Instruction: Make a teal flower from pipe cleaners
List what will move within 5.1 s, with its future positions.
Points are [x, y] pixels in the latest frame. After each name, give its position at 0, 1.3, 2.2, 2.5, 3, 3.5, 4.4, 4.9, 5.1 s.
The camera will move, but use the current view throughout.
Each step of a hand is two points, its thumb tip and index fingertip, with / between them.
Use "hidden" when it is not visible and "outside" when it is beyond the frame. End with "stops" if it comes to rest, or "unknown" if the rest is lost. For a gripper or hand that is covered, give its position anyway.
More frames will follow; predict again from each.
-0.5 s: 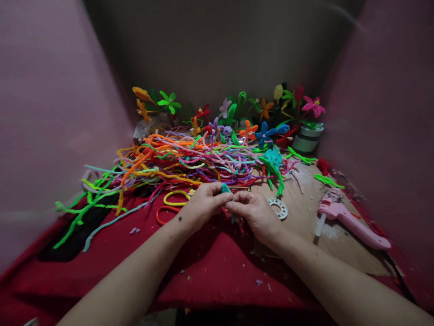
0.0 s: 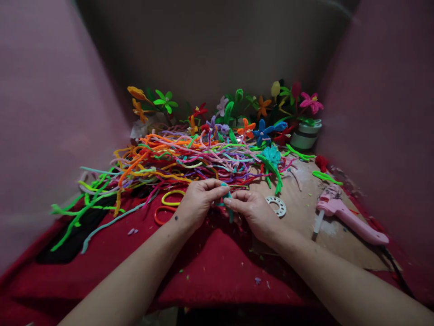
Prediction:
teal pipe cleaner petal: [226, 190] [236, 182] [237, 186] [234, 188] [235, 185] [236, 187] [233, 189] [239, 185] [239, 186]
left hand: [231, 188]/[230, 194] [237, 194]/[233, 191] [235, 194]/[230, 202] [235, 192]/[227, 203] [232, 188]/[225, 198] [230, 190]/[226, 198] [233, 190]/[225, 199] [235, 191]/[234, 191] [237, 193]/[233, 192]
right hand: [225, 199]/[229, 210] [237, 186]/[240, 200] [236, 189]/[240, 187] [236, 184]/[237, 191] [236, 188]/[237, 182] [237, 192]/[239, 182] [237, 183]/[238, 191] [236, 185]/[235, 191] [234, 186]/[235, 195]

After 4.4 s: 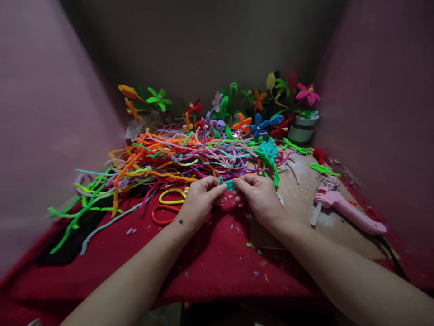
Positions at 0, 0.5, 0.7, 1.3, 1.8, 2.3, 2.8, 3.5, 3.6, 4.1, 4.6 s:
teal pipe cleaner petal: [229, 185] [234, 180] [235, 182] [237, 181] [241, 180] [240, 180] [232, 183] stops
left hand: [229, 186]/[221, 195] [231, 187]/[229, 187] [232, 188]/[229, 188] [233, 193]/[229, 195] [234, 194]/[231, 199] [233, 192]/[229, 200] [232, 190]/[229, 191] [232, 191]/[226, 202] [232, 192]/[227, 202] [232, 191]/[228, 194] [232, 191]/[225, 190]
right hand: [233, 179]/[235, 187] [231, 181]/[230, 187] [229, 182]/[231, 191] [231, 183]/[235, 192] [233, 181]/[237, 190] [232, 181]/[236, 189] [239, 173]/[233, 186] [232, 182]/[231, 184] [233, 182]/[232, 186] [230, 184]/[233, 189] [229, 189]/[230, 192]

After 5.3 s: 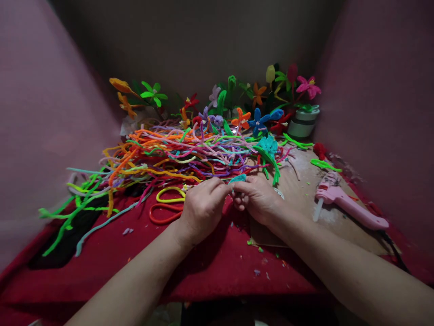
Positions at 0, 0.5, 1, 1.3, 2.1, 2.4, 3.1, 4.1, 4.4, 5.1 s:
teal pipe cleaner petal: [237, 179] [236, 178] [236, 180] [234, 179] [236, 179] [237, 177] [234, 178] [229, 174] [225, 174] [267, 131]
left hand: [228, 193]/[234, 194] [229, 189]/[229, 195] [225, 193]/[223, 199] [220, 191]/[226, 183] [221, 194]/[223, 195] [226, 191]/[229, 193] [227, 184]/[226, 175] [228, 183]/[229, 191] [226, 183]/[225, 188] [267, 143]/[264, 149]
right hand: [229, 186]/[233, 189] [229, 183]/[230, 191] [229, 187]/[235, 195] [230, 181]/[236, 189] [231, 184]/[240, 194] [232, 181]/[238, 189] [226, 187]/[227, 191] [224, 192]/[225, 200] [222, 195]/[221, 201] [221, 205]/[218, 209]

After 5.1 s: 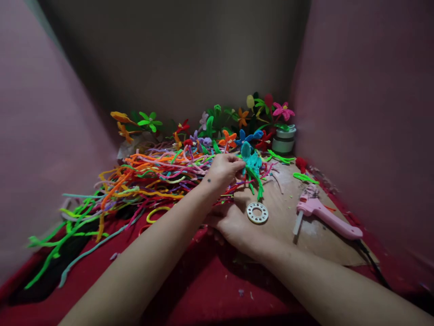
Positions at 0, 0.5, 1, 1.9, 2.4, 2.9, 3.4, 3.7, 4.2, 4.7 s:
left hand: [247, 163]/[244, 168] [221, 168]/[221, 168] [216, 179]/[217, 182] [208, 201]/[211, 203] [175, 165]/[177, 164] [170, 162]/[173, 157] [180, 178]/[180, 178] [178, 180]/[180, 182] [159, 165]/[165, 159] [158, 183]/[156, 181]
right hand: [208, 224]/[205, 227] [204, 223]/[199, 230] [209, 207]/[210, 215] [210, 205]/[210, 210] [208, 207]/[209, 210] stops

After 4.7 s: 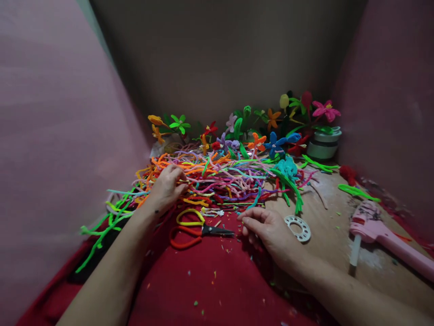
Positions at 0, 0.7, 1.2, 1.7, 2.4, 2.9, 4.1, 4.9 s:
short teal pipe cleaner: [256, 199] [255, 202] [250, 210] stops
long teal pipe cleaner: hidden hidden hidden [194, 184] [242, 171] [236, 171] [235, 204] [235, 200]
left hand: [188, 184]/[186, 183] [195, 188]/[195, 189] [192, 185]/[195, 190] [194, 191]/[195, 190] [198, 187]/[200, 184] [210, 194]/[209, 184] [198, 178]/[203, 176] [189, 176]/[196, 177]
right hand: [242, 219]/[241, 221] [240, 217]/[241, 222] [222, 210]/[218, 211] [197, 186]/[198, 193] [296, 153]/[298, 152] [275, 172]/[279, 170] [273, 178]/[276, 180] [281, 175]/[285, 176]

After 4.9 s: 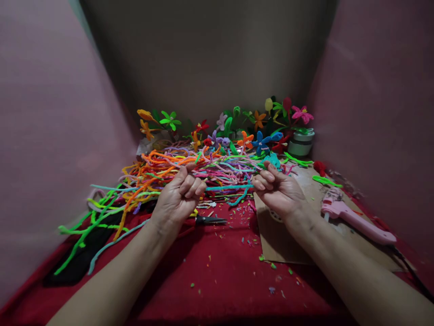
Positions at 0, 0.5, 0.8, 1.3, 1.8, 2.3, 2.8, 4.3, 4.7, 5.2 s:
long teal pipe cleaner: [229, 187] [230, 185] [230, 186] [231, 186] [225, 181] [221, 185] [216, 184] [214, 185] [217, 188] [215, 185]
left hand: [184, 166]/[193, 166] [183, 165]/[191, 165] [185, 166]/[192, 165] [188, 169]/[197, 168] [181, 163]/[187, 164] [218, 183]/[222, 181] [216, 181]/[219, 178] [224, 190]/[223, 191] [228, 192]/[230, 198] [232, 198]/[233, 200]
right hand: [267, 165]/[270, 165] [269, 161]/[272, 164] [269, 162]/[270, 162] [269, 164]/[268, 161] [267, 167]/[269, 162] [265, 167]/[268, 162] [239, 189]/[237, 182] [230, 202]/[229, 206] [233, 196]/[233, 198] [228, 205]/[232, 209]

